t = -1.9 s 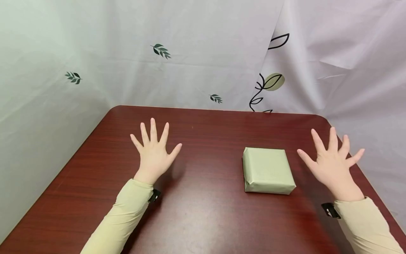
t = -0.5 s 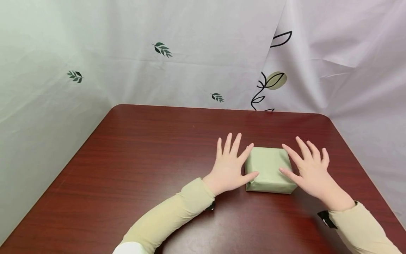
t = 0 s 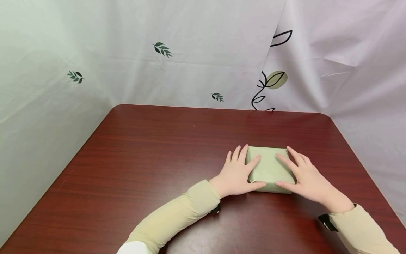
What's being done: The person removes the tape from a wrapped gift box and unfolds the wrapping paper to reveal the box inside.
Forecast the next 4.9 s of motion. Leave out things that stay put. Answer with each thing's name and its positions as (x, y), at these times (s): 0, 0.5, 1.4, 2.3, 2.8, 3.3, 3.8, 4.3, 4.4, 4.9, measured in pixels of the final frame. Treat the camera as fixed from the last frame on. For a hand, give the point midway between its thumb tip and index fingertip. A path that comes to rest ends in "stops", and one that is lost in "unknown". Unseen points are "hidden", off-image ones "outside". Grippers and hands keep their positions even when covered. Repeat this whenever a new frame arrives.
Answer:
gift box wrapped in green paper: (270, 169) (270, 168) (271, 169) (274, 158) (271, 156) (268, 159) (266, 159) (262, 160) stops
left hand: (262, 171) (260, 174) (256, 179) (254, 164) (247, 154) (242, 151) (243, 143) (240, 149) stops
right hand: (275, 170) (276, 176) (282, 177) (291, 156) (298, 153) (292, 159) (288, 150) (281, 154) (280, 154) (278, 154)

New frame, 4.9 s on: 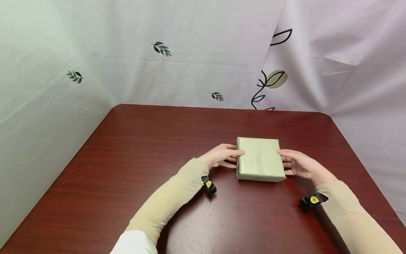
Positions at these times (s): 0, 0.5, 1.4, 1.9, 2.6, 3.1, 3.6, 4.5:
left hand: (239, 151) (238, 151) (252, 144) (267, 165) stops

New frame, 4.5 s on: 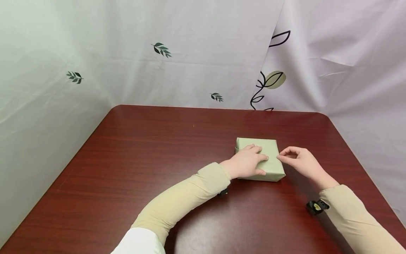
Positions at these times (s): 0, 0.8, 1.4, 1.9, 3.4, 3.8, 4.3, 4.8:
left hand: (267, 167) (273, 169) (279, 170) (279, 171) (279, 171) (281, 167) (251, 157) (243, 156)
right hand: (278, 158) (284, 159) (287, 157) (292, 165) (285, 152) (282, 152) (279, 156) (273, 155)

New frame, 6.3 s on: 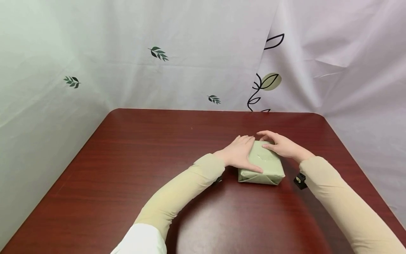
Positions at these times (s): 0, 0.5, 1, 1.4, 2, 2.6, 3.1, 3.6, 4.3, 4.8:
clear tape strip: (265, 157) (265, 156) (265, 156) (264, 156) (262, 156) (263, 155) (272, 153) (278, 152) (283, 153) (282, 156)
left hand: (258, 153) (259, 156) (259, 156) (259, 156) (259, 155) (263, 157) stops
right hand: (259, 140) (263, 140) (266, 162) (262, 161) (261, 157) (264, 157) (273, 154) (282, 152) (287, 154) (284, 158)

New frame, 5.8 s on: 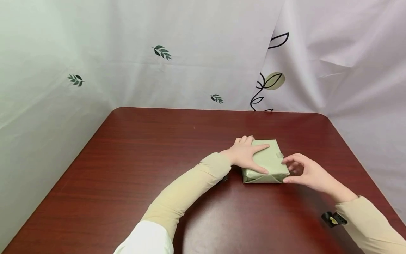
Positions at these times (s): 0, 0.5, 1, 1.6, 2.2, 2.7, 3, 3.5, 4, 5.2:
gift box wrapped in green paper: (265, 161) (265, 161) (259, 156) (254, 151) stops
clear tape strip: (280, 155) (274, 148) (262, 137) (253, 133) stops
left hand: (268, 160) (262, 152) (253, 150) (257, 149) (259, 153) stops
right hand: (282, 173) (282, 163) (283, 147) (272, 142) (269, 144) (270, 147) (272, 147) (275, 145) (286, 150) (289, 147)

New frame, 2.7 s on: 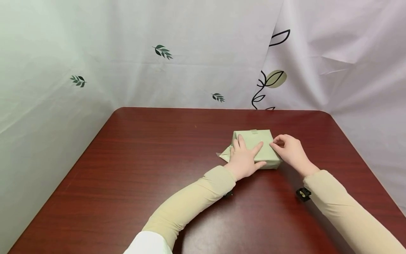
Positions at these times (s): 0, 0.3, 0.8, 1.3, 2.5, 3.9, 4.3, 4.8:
left hand: (264, 153) (263, 153) (263, 153) (264, 153) (264, 152) (244, 146) (243, 144) (244, 148)
right hand: (272, 145) (273, 146) (277, 143) (288, 148) (291, 145) (270, 142) (271, 146) (273, 157)

